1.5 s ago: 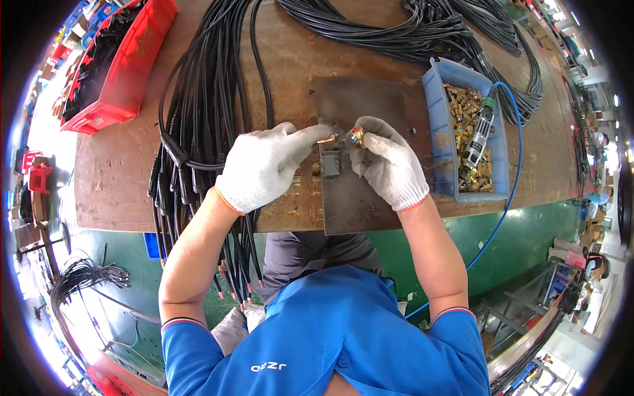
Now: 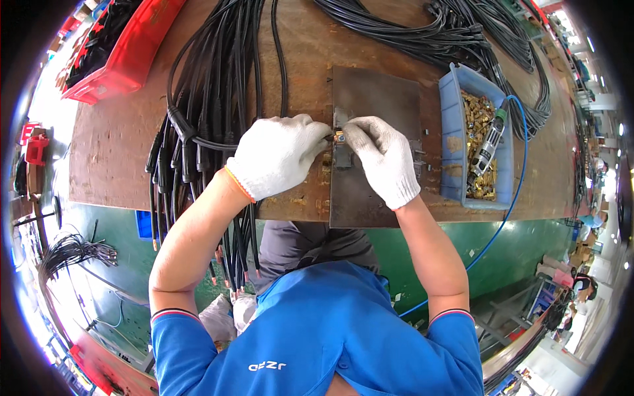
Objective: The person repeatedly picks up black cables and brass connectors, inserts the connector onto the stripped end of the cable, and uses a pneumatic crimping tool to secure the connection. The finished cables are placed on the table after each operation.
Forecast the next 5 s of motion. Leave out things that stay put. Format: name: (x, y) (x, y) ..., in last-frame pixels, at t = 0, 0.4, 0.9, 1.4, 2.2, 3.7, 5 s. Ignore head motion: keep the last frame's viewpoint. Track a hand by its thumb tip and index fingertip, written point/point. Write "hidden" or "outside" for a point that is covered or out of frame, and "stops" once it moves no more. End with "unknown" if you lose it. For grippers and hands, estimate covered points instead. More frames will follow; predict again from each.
silver pneumatic tool with blue hose: (490, 144) (490, 144) (490, 144) (493, 139) (504, 124) (397, 92) (490, 148)
brass connector: (339, 136) (338, 134) (339, 134) (346, 136) (348, 134) (346, 137) (352, 156)
left hand: (321, 144)/(324, 132) (320, 140)/(320, 131) (321, 141)/(322, 133) (323, 140)/(321, 134) (323, 138)/(325, 128) (316, 137)/(318, 133) (328, 161)/(328, 150)
right hand: (348, 132)/(346, 130) (348, 129)/(352, 123) (348, 133)/(349, 124) (476, 122)/(493, 112) (553, 106)/(538, 91) (349, 108)/(359, 85) (494, 124)/(513, 123)

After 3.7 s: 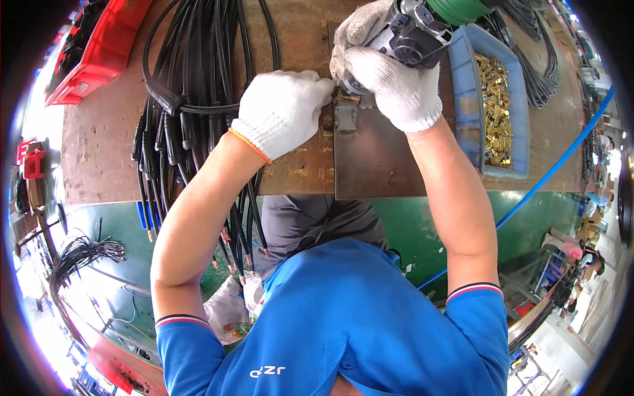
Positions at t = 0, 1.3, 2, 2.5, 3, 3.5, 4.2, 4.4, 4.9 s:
silver pneumatic tool with blue hose: (406, 40) (502, 112) (513, 112) stops
black cable with rubber sleeve: (164, 97) (159, 114) (173, 107) (232, 93) (291, 121) (368, 163) (363, 134) (362, 117) (352, 26)
brass connector: (348, 98) (357, 116) (370, 113) (432, 64) (424, 125) (386, 158) (370, 129) (367, 114) hidden
left hand: (314, 100)/(316, 96) (329, 123)/(329, 110) (339, 127)/(337, 113) (208, 119)/(214, 64) (273, 138)/(282, 91) (341, 170)/(348, 123) (333, 148)/(355, 100) (336, 136)/(365, 69) outside
right hand: (349, 60)/(360, 34) (507, 88)/(526, 89) (381, 106)/(366, 104) (452, 52)/(428, 48) (438, 134)/(421, 106) (397, 170)/(399, 147) (382, 131)/(377, 122) (372, 113)/(361, 101) (393, 23)/(365, 40)

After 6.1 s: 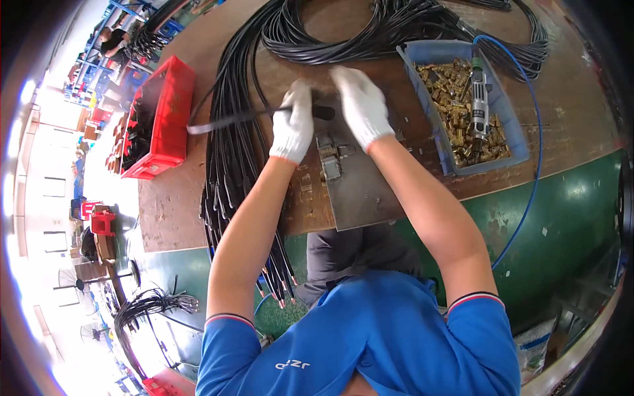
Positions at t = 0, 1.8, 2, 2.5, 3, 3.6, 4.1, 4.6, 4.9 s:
black cable with rubber sleeve: (317, 112) (315, 91) stops
black cable with rubber sleeve: hidden (294, 232) (286, 250) (259, 195) (246, 182) (251, 178) stops
brass connector: hidden hidden hidden hidden hidden hidden (415, 130) (356, 139) (355, 139)
left hand: (298, 86)/(307, 88) (288, 206)/(285, 194) (302, 208)/(301, 197) (291, 210)/(294, 197) (310, 197)/(313, 187) (316, 189)/(331, 169) (316, 185)/(338, 162) (312, 169)/(332, 140) (311, 167)/(332, 137)
right hand: (339, 71)/(338, 75) (285, 248)/(310, 240) (287, 259)/(306, 249) (329, 216)/(334, 204) (361, 192)/(368, 191) (476, 149)/(463, 124) (418, 139)/(417, 126) (371, 138)/(362, 128) (370, 139)/(361, 129)

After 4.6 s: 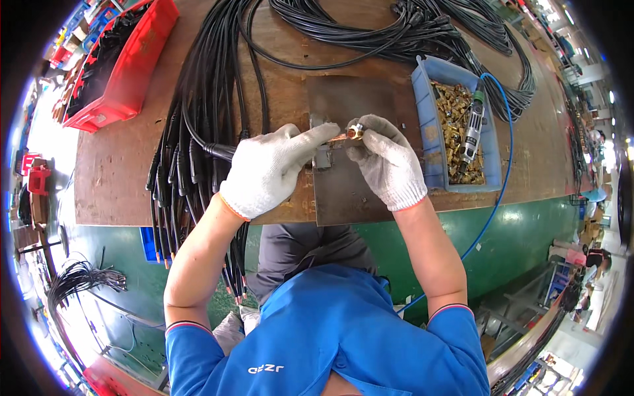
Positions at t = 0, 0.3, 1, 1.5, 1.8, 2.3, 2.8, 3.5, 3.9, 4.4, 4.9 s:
silver pneumatic tool with blue hose: (474, 129) (474, 129) (474, 129) (474, 129) (474, 129) (474, 129) (474, 129) (482, 129) (501, 126) (407, 86) (359, 87)
black cable with rubber sleeve: (222, 151) (223, 150) (221, 149) (219, 143) stops
brass connector: (355, 132) (353, 131) (337, 141) (322, 135) (318, 138) (319, 138) (321, 138) (326, 135) stops
left hand: (298, 154)/(331, 127) (297, 151)/(331, 124) (307, 155)/(320, 137) (301, 145)/(304, 135) (295, 145)/(300, 136) (301, 144)/(303, 135) (305, 143)/(307, 135) stops
right hand: (371, 134)/(364, 121) (369, 135)/(363, 122) (347, 143)/(340, 132) (335, 142)/(331, 130) (329, 140)/(328, 132) (328, 135)/(328, 128) (329, 135)/(329, 126) (468, 117)/(489, 101) (493, 111)/(496, 105) (421, 60)/(408, 41) (339, 97)/(343, 67)

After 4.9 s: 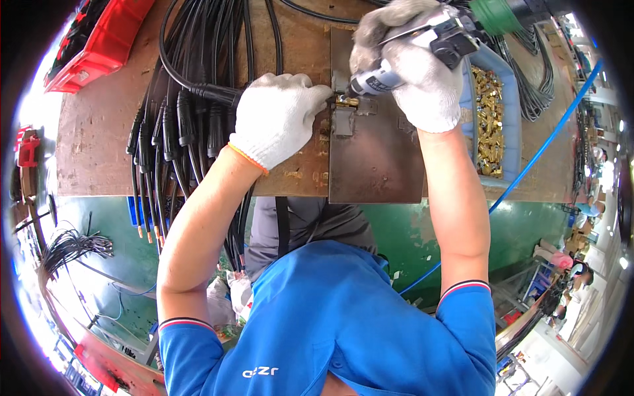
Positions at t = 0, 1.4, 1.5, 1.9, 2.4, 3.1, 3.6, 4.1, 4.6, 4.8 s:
silver pneumatic tool with blue hose: (426, 48) (510, 68) (543, 81) (509, 122) stops
black cable with rubber sleeve: (220, 94) (217, 90) (214, 90) (209, 99) (203, 102) (242, 90) (281, 112) (291, 123) stops
brass connector: (347, 100) (345, 99) (342, 98) (358, 114) (348, 110) (392, 93) (374, 128) (368, 137) (366, 142) (366, 153)
left hand: (319, 103)/(326, 93) (316, 99)/(322, 89) (314, 99)/(318, 89) (324, 119)/(328, 107) (323, 122)/(324, 104) (249, 125)/(252, 56) (266, 127)/(277, 85) (279, 134)/(288, 90) (278, 139)/(270, 94) (276, 136)/(280, 92)
right hand: (387, 54)/(398, 20) (502, 26)/(509, 12) (558, 45)/(553, 33) (506, 96)/(509, 101) (356, 112)/(347, 101) (409, 85)/(387, 82) (383, 141)/(375, 117) (377, 157)/(382, 131) (374, 159)/(386, 138) (371, 172)/(384, 152)

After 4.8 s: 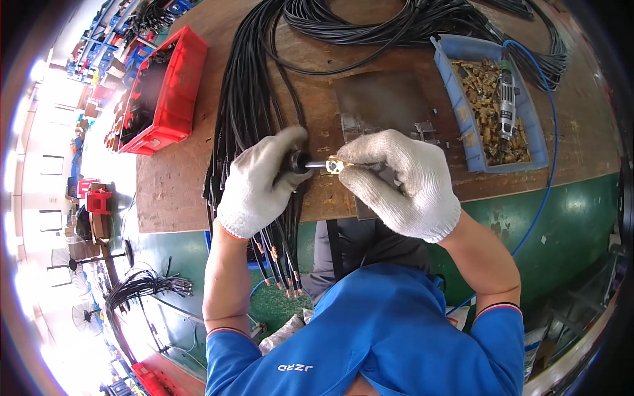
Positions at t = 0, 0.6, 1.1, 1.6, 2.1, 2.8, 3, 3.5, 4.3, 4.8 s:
black cable with rubber sleeve: (297, 162) (299, 172) (305, 176) (316, 173) (337, 127) (321, 67) (337, 68) (337, 98) (358, 82) (365, 57)
brass connector: (335, 165) (331, 175) (326, 173) (335, 170) (355, 126) hidden hidden hidden (397, 65) hidden
left hand: (302, 172)/(294, 141) (309, 187)/(303, 154) (315, 190)/(309, 156) (320, 188)/(316, 155) (323, 154)/(326, 123) (341, 52)/(354, 72) (354, 73)/(364, 77) (308, 67)/(332, 82) (257, 128)/(312, 126) (190, 167)/(219, 154)
right hand: (344, 178)/(347, 161) (341, 187)/(342, 170) (337, 183)/(337, 170) (347, 174)/(345, 162) (335, 134)/(339, 124) (346, 51)/(333, 64) (349, 54)/(335, 68) (369, 62)/(360, 66) (374, 79)/(371, 72) (299, 248)/(303, 250)

